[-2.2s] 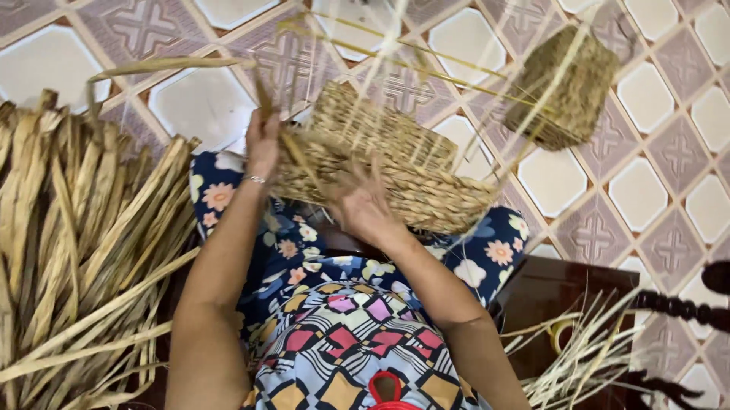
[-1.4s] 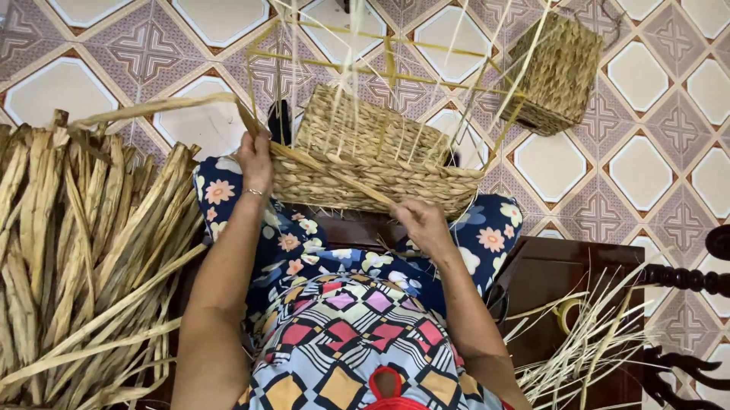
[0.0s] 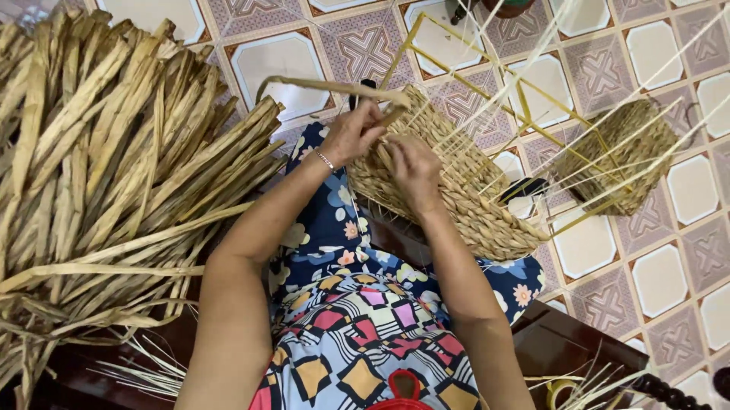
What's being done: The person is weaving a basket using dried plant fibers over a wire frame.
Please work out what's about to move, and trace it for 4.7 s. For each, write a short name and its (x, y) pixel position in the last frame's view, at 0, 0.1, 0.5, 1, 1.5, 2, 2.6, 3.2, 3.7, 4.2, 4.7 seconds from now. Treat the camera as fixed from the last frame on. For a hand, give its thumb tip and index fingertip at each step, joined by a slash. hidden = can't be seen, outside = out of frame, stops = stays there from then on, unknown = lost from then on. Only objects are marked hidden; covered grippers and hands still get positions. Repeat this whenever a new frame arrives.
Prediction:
long dried fiber strand: (336, 87) (346, 95) (360, 92) (404, 163) (407, 169) (398, 154) (427, 186) (410, 188) (405, 173) (417, 206) (495, 190)
dried fiber weaving strand: hidden hidden (410, 216) (416, 225) (405, 202) (395, 193) (419, 149) (425, 158) (466, 203) (437, 188) (409, 174)
left hand: (382, 132)/(378, 115) (380, 139)/(382, 122) (381, 145)/(377, 138) (375, 142)/(375, 137) (375, 141)/(382, 140) (382, 126)/(381, 119) (388, 142)/(402, 138) (401, 150)/(402, 144) (390, 134)/(400, 117) (398, 157)/(408, 145) (399, 180)/(401, 159)
right hand: (391, 141)/(391, 135) (379, 145)/(379, 140) (409, 145)/(405, 138) (438, 187)/(416, 165) (408, 149)/(417, 151) (395, 145)/(406, 150) (440, 158)/(445, 161) (425, 163)/(440, 162) (412, 172)/(422, 167) (410, 192)/(414, 180) (429, 165)/(444, 171)

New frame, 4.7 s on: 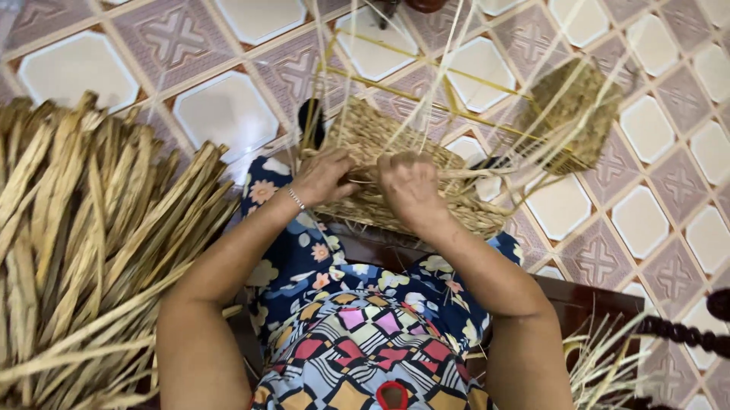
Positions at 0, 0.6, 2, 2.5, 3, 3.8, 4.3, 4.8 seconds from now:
partly woven basket on wire frame: (399, 171) (386, 179) (391, 177) (398, 173) (397, 171) (387, 170) stops
long dried fiber strand: (445, 174) (419, 173) (436, 200) (384, 160) (469, 180) (370, 186) (389, 188) (396, 170)
dried fiber weaving strand: (363, 182) (359, 195) (374, 184) (380, 189) (386, 195) hidden hidden (398, 217)
left hand: (356, 191)/(352, 170) (333, 164)/(338, 155) (351, 157)/(365, 138) (360, 165)/(362, 157) (357, 182)/(354, 169) (355, 158)/(348, 155) (357, 161)/(369, 153) (375, 190)/(368, 177)
right hand: (372, 171)/(388, 171) (423, 182)/(442, 173) (375, 195)/(380, 188) (399, 159)/(400, 144) (400, 173)/(409, 172) (373, 174)/(385, 171) (400, 192)/(404, 191) (420, 167)/(420, 172)

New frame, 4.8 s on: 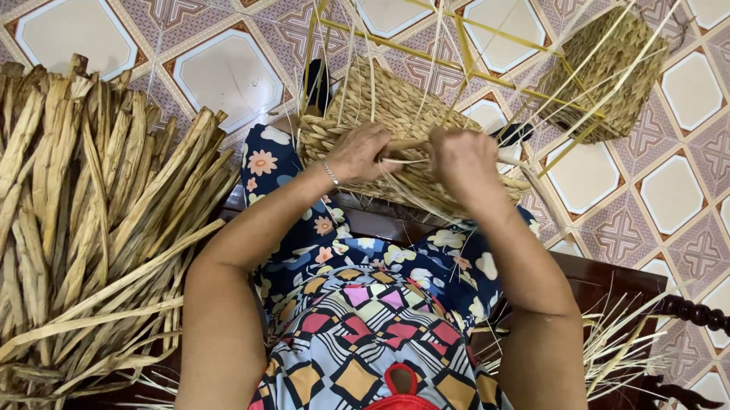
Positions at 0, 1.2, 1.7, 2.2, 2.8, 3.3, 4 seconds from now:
long dried fiber strand: (416, 146) (399, 152) (417, 150) (433, 211) (430, 205) (406, 170) (428, 143)
dried fiber weaving strand: (416, 196) (391, 161) (412, 156) (434, 151) (400, 144) (407, 157) (417, 174)
left hand: (392, 167)/(385, 152) (376, 127)/(375, 102) (379, 149)/(396, 134) (394, 145)/(398, 137) (382, 143)/(382, 138) (389, 130)/(390, 110) (394, 165)/(398, 150)
right hand: (443, 143)/(443, 149) (394, 166)/(411, 158) (433, 150)/(441, 152) (448, 150)/(462, 160) (404, 150)/(421, 153) (409, 156)/(420, 149) (439, 139)/(447, 139)

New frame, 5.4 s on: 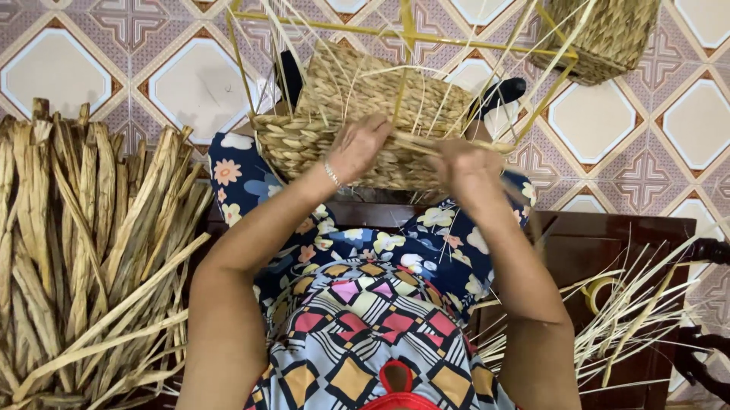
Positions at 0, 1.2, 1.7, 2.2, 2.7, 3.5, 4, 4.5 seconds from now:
partly woven basket on wire frame: (382, 123) (383, 128) (380, 126) (375, 123) (362, 124) (361, 121) (361, 121) (374, 121)
long dried fiber strand: (428, 148) (401, 61) (406, 68) (455, 92) (450, 143) (450, 143) hidden hidden
dried fiber weaving strand: (439, 141) (482, 185) (424, 157) (408, 153) (416, 166) (418, 159) (418, 159) (415, 165)
flat dried fiber stalk: hidden hidden hidden hidden hidden (198, 114) (401, 143) (534, 165)
left hand: (377, 132)/(389, 124) (389, 128)/(393, 127) (396, 129)/(392, 128) (396, 114)/(392, 104) (390, 126)/(389, 112) (204, 128)/(202, 112) (369, 131)/(371, 127) (374, 145)/(383, 137)
right hand: (431, 156)/(434, 146) (411, 114)/(418, 85) (423, 112)/(422, 108) (445, 143)/(446, 145) (490, 148)/(473, 156) (446, 164)/(442, 165) (530, 123)/(512, 119) (556, 135)/(555, 118)

